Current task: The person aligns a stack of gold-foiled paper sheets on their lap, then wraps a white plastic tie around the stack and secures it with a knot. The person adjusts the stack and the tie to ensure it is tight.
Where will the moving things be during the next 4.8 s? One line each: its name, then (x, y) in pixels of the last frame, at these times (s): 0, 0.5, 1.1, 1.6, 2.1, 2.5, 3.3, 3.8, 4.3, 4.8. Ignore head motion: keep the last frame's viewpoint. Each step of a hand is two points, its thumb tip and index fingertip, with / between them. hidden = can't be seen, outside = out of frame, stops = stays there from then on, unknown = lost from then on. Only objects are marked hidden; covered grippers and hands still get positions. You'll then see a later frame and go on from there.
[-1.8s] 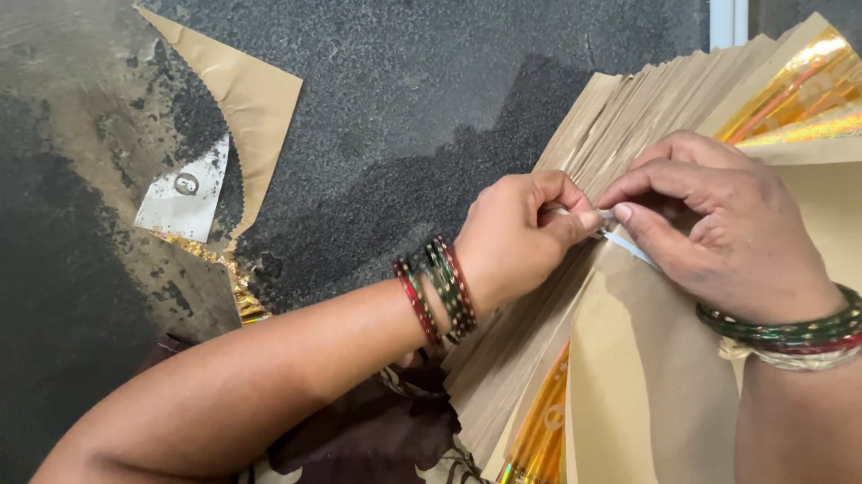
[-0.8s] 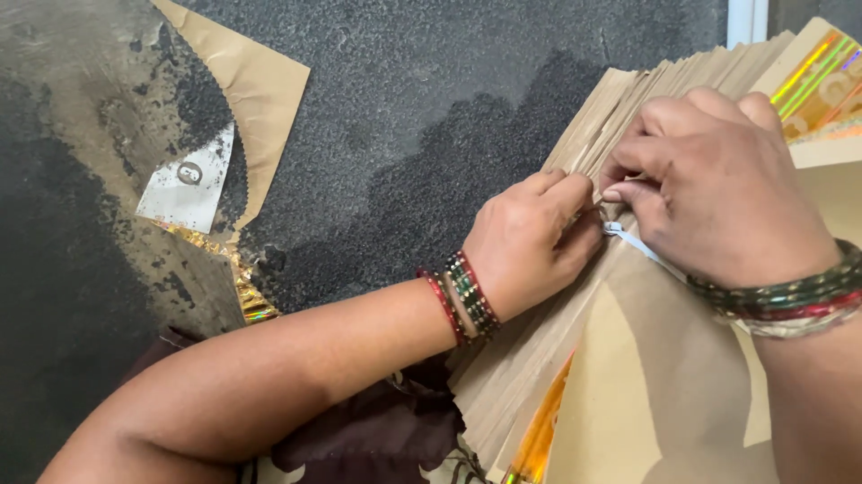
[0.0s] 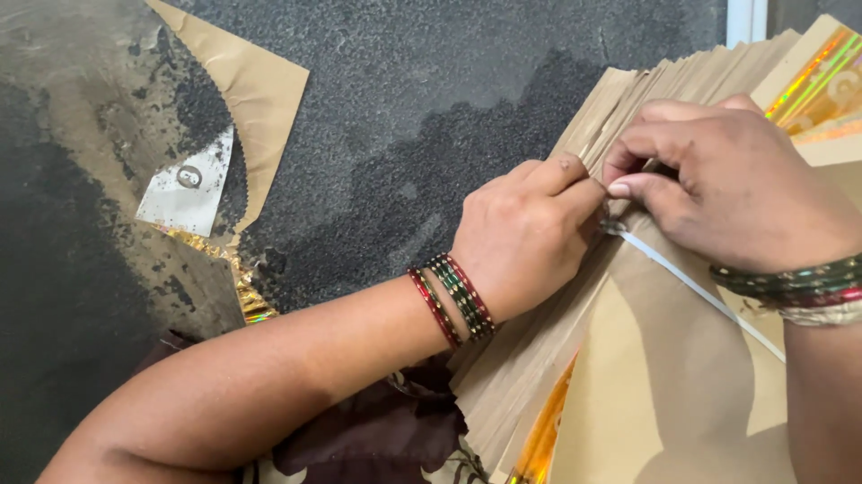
white plastic tie: (624, 234) (620, 232) (636, 242) (629, 240) (609, 232) (606, 221) (613, 230) (615, 230) (627, 230) (630, 234)
left hand: (580, 219)/(595, 204) (591, 219)/(584, 195) (589, 242)/(616, 217) (596, 259)/(607, 224) (570, 222)/(577, 228) (590, 210)/(605, 221) (602, 218)/(601, 228) (568, 213)/(562, 218) (602, 226)/(603, 228) (602, 227)/(614, 232)
right hand: (623, 183)/(626, 174) (619, 190)/(626, 184) (618, 194)/(617, 190) (606, 204)/(607, 200) (653, 180)/(658, 174) (624, 226)/(629, 209) (634, 225)/(626, 219) (646, 238)/(637, 233) (648, 215)/(659, 213) (633, 233)/(629, 212)

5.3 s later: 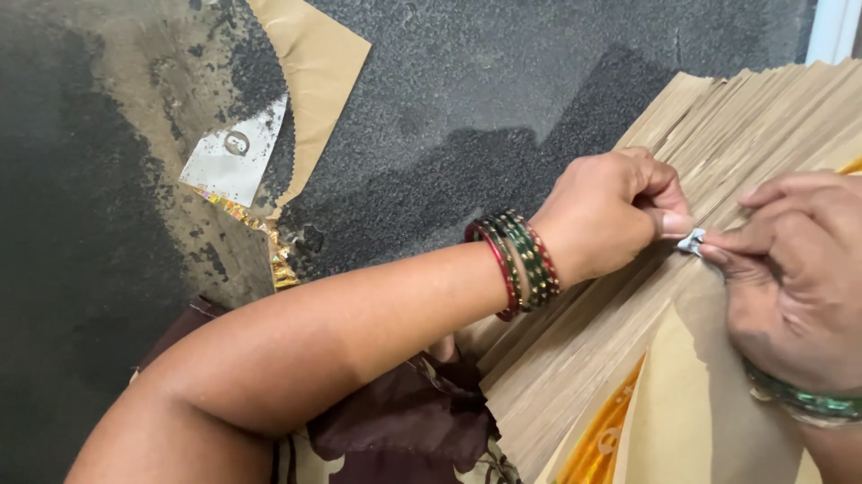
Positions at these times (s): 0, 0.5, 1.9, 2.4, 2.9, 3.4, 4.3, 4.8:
white plastic tie: (692, 243) (690, 259) outside stops
stack of gold-foiled brown paper sheets: (700, 323) (700, 323) (700, 323) (750, 301) (785, 271) (826, 297) (850, 287) (840, 284)
left hand: (686, 226)/(681, 223) (664, 250)/(656, 246) (850, 131)/outside outside outside outside outside outside
right hand: (696, 241)/(726, 252) (711, 249)/(732, 260) outside outside outside outside outside outside

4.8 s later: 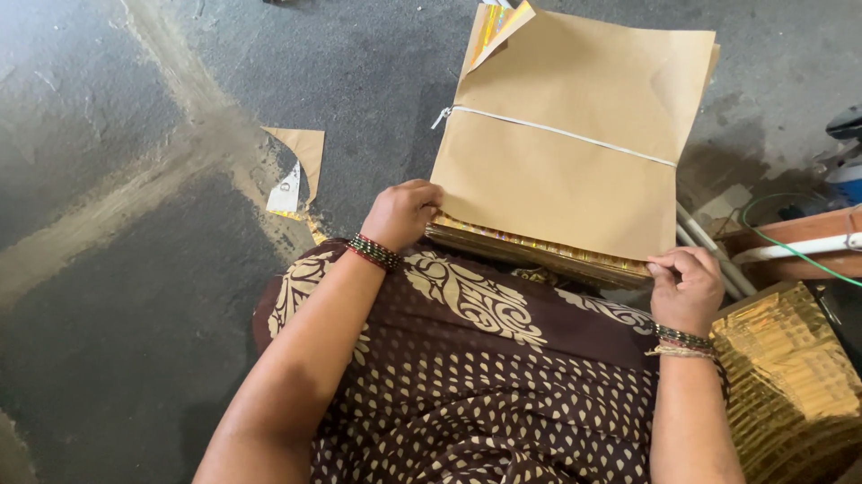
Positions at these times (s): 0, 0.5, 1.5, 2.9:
left hand: (433, 209)/(440, 198) (423, 204)/(439, 197) (422, 206)/(433, 199) (538, 223)/(528, 154)
right hand: (654, 266)/(655, 264) (647, 265)/(653, 262) (635, 272)/(637, 267) (473, 78)/(478, 40)

